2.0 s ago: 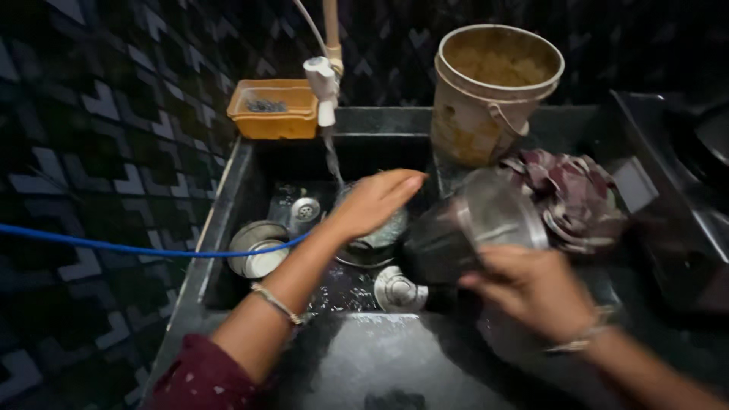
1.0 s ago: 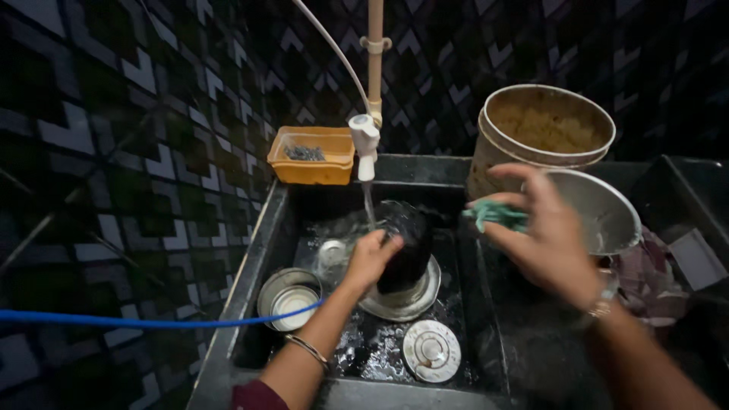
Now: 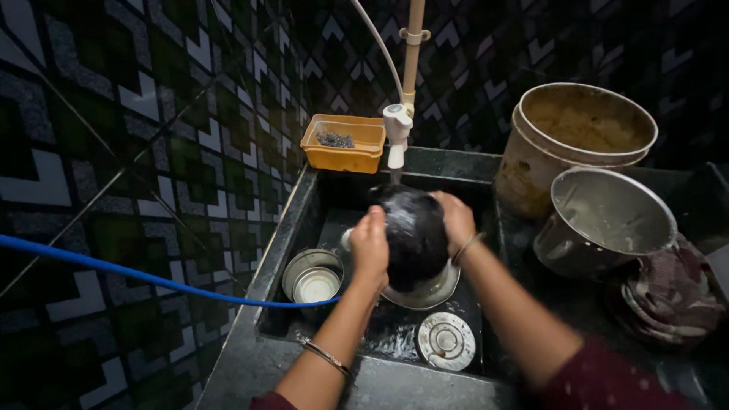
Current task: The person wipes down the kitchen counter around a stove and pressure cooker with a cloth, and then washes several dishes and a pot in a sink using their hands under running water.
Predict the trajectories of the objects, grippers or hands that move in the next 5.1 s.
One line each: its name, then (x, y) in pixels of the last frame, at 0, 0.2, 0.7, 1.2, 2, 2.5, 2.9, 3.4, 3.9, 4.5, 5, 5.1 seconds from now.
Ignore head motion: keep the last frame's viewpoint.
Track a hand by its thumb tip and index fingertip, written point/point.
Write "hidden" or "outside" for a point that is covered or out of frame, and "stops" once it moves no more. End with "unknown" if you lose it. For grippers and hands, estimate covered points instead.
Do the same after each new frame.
black wok: (410, 236) (390, 221) (399, 243) (397, 238) (402, 254) (400, 254) (411, 247) (414, 258) (423, 270) (559, 153) (650, 176) (650, 168)
green scrub pad: (440, 223) (426, 225) (420, 245) (414, 264) hidden hidden hidden hidden hidden hidden hidden hidden
small steel plate: hidden hidden hidden hidden hidden hidden hidden hidden hidden (441, 253) (414, 257) (415, 255)
left hand: (383, 209)/(394, 224) (348, 210)/(361, 209) (325, 206)/(354, 226) (373, 219)/(374, 222) (365, 244)/(368, 211) (372, 215)/(387, 206) (377, 240)/(375, 204) (379, 256)/(376, 218) (384, 259)/(384, 218) (458, 177)/(459, 147) (416, 284)/(416, 282) (419, 284)/(419, 282)
right hand: (437, 196)/(427, 196) (417, 235)/(414, 220) (426, 249)/(408, 230) (399, 285)/(382, 263) (420, 274)/(393, 256) (438, 306)/(414, 293) (418, 313)/(397, 292) (423, 300)/(394, 287) (410, 270)/(410, 259) (546, 241)/(525, 224) (599, 249)/(614, 218) (591, 224)/(618, 194)

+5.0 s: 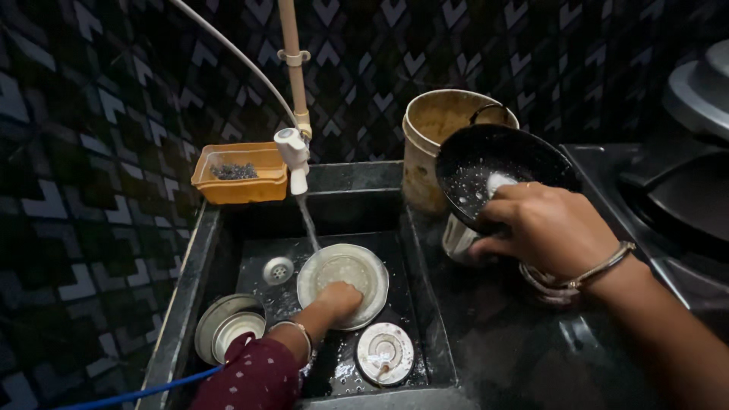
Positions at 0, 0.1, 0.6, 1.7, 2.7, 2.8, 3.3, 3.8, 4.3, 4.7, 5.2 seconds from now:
black wok: (507, 177) (502, 171) (463, 182) stops
green scrub pad: hidden hidden (393, 215) hidden (340, 213) hidden hidden hidden hidden hidden (453, 304)
small steel plate: (343, 277) (343, 275) (338, 252) (392, 307) (384, 363) (383, 372) stops
large steel plate: (343, 286) (343, 286) (343, 286) (326, 278) (288, 252) (287, 261) (271, 278) (245, 248) (250, 257) (243, 307) (322, 310)
left hand: (350, 303)/(351, 301) (352, 303)/(353, 301) (331, 229)/(339, 237) (339, 304)/(343, 283) (287, 223)/(292, 230) (289, 225)/(295, 228) (290, 243)/(293, 243) (246, 230)/(256, 234) (251, 264)/(268, 250) (263, 265)/(267, 237) (291, 270)/(306, 264)
right hand: (481, 249)/(490, 217) (468, 228)/(486, 196) (378, 213)/(377, 198) (432, 343)/(399, 316) (355, 200)/(337, 211) (324, 222)/(320, 214) (296, 192)/(296, 200) (293, 143)/(292, 150) (326, 207)/(328, 213) (281, 245)/(281, 209) (410, 264)/(412, 266)

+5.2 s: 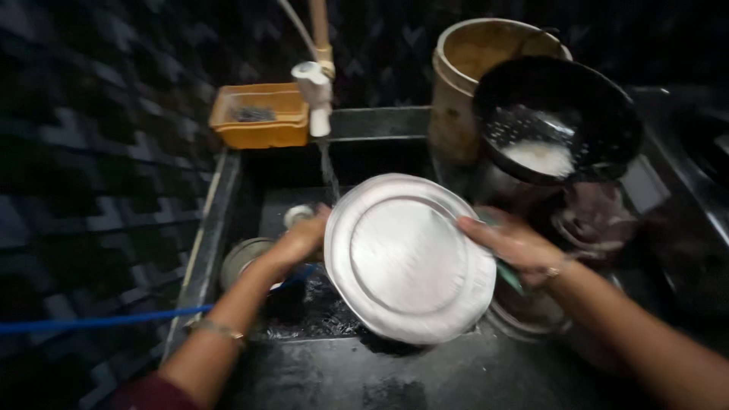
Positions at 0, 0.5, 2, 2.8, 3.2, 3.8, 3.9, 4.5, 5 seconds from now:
green scrub pad: (501, 262) (631, 278) (344, 217) hidden hidden hidden hidden hidden hidden
large steel plate: (409, 259) (560, 311) (511, 295) stops
small round steel lid: (404, 312) (406, 312) (345, 186) (346, 192) (347, 195) (362, 194) (345, 197) (385, 200) (552, 279)
steel pot: (245, 262) (245, 262) (245, 262) (245, 262) (245, 262) (245, 262) (245, 262) (245, 262) (258, 252)
left hand: (336, 229)/(347, 224) (385, 340)/(435, 305) (315, 180)/(356, 182) (330, 159)/(348, 166) (331, 166)/(350, 168) (336, 172)/(344, 164) (329, 175)/(342, 171) (335, 177)/(326, 196) (310, 232)/(308, 230)
right hand: (460, 222)/(457, 226) (599, 276)/(609, 277) (345, 223)/(346, 208) (347, 152)/(346, 141) (349, 153)/(352, 139) (340, 196)/(344, 196) (346, 236)/(339, 217) (388, 177)/(387, 178) (522, 301)/(554, 293)

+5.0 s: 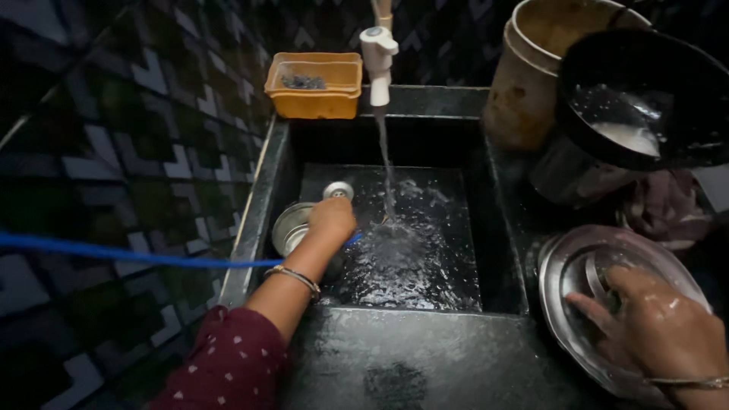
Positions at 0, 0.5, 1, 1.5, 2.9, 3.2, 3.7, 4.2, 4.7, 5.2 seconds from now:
green scrub pad: hidden hidden hidden hidden (432, 165) (424, 156) (428, 160) (431, 164) (433, 157) (437, 148)
small round steel lid: (615, 279) (628, 311) stops
steel pot: (300, 231) (380, 207) (364, 204) (358, 212) (406, 201) (427, 216) (396, 169) (355, 209) (306, 210) (306, 210)
small steel bowl: hidden hidden hidden hidden hidden hidden hidden (385, 186) (376, 187) (395, 205)
left hand: (344, 215)/(342, 213) (391, 226)/(387, 220) (364, 216)/(365, 209) (350, 221)/(364, 205) (393, 181)/(386, 197) (395, 179)/(400, 194) (351, 164)/(367, 180) (395, 248)/(391, 246) (403, 202)/(393, 190) (385, 190)/(391, 190)
right hand: (577, 300)/(614, 294) (482, 248)/(501, 238) (393, 218)/(385, 208) (378, 211)/(384, 207) (413, 175)/(415, 169) (402, 160)/(400, 155) (420, 148)/(424, 143) (411, 175)/(433, 167) (382, 177)/(378, 164) (429, 100)/(429, 133)

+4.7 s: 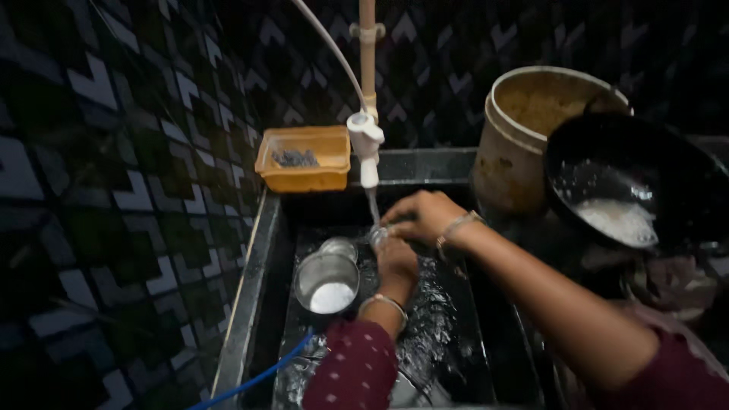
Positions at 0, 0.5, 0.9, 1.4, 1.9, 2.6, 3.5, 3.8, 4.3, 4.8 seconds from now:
green scrub pad: (443, 216) (448, 212) (403, 210) (401, 221) (400, 233) hidden (388, 238) (396, 233) (410, 223) hidden
small steel bowl: (384, 237) (404, 257) (396, 247) (382, 230) (388, 246) (404, 270) (398, 338) stops
small steel bowl: (338, 249) (338, 249) (338, 249) (338, 249) (338, 249) (338, 249) (369, 264) (413, 228) (397, 251) (391, 240)
left hand: (410, 249)/(400, 236) (393, 239)/(399, 239) (404, 225)/(407, 221) (379, 221)/(384, 214) (377, 205)/(389, 215) (391, 241)/(404, 249) (384, 265)/(382, 263) (377, 216)/(389, 218) (367, 208)/(382, 221) (382, 208)/(398, 224)
right hand: (393, 237)/(388, 222) (439, 169)/(439, 196) (416, 198)/(405, 201) (414, 197)/(413, 198) (378, 255)/(379, 237) (402, 304)/(396, 278) (377, 213)/(389, 229) (394, 220)/(386, 215) (422, 198)/(407, 225) (383, 271)/(386, 250)

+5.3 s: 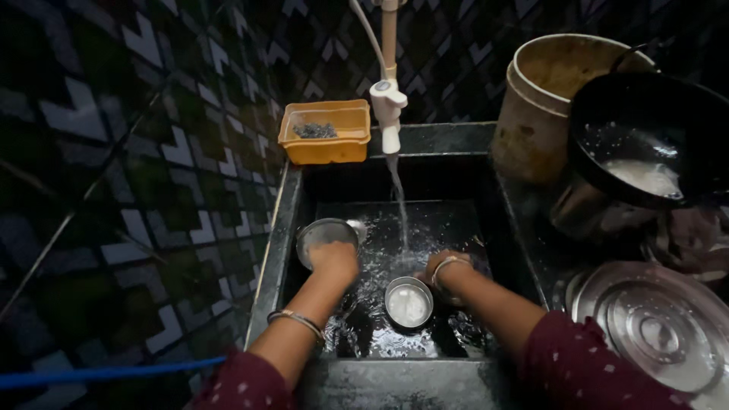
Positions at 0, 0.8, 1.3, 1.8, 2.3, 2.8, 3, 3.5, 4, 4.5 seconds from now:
green scrub pad: hidden (408, 213) (394, 206) (410, 190) (397, 220) hidden hidden hidden hidden (390, 243)
steel pot: (326, 244) (397, 232) (387, 226) (380, 230) (367, 250) (356, 256) (366, 248) (384, 238) (393, 236) (374, 240)
small steel bowl: (456, 279) (450, 294) stops
left hand: (352, 265)/(345, 257) (399, 200)/(392, 217) (391, 203)/(378, 226) (348, 203)/(350, 223) (374, 240)/(370, 232) (381, 241)/(386, 233) (381, 237)/(386, 228) (390, 235)/(376, 207) (398, 231)/(406, 220) (364, 221)/(364, 217)
right hand: (418, 271)/(434, 264) (417, 216)/(414, 196) (407, 213)/(402, 204) (425, 180)/(426, 181) (406, 207)/(398, 219) (366, 283)/(360, 276) (366, 287)/(364, 277) (377, 279)/(381, 274) (386, 267)/(379, 266) (393, 235)/(385, 232)

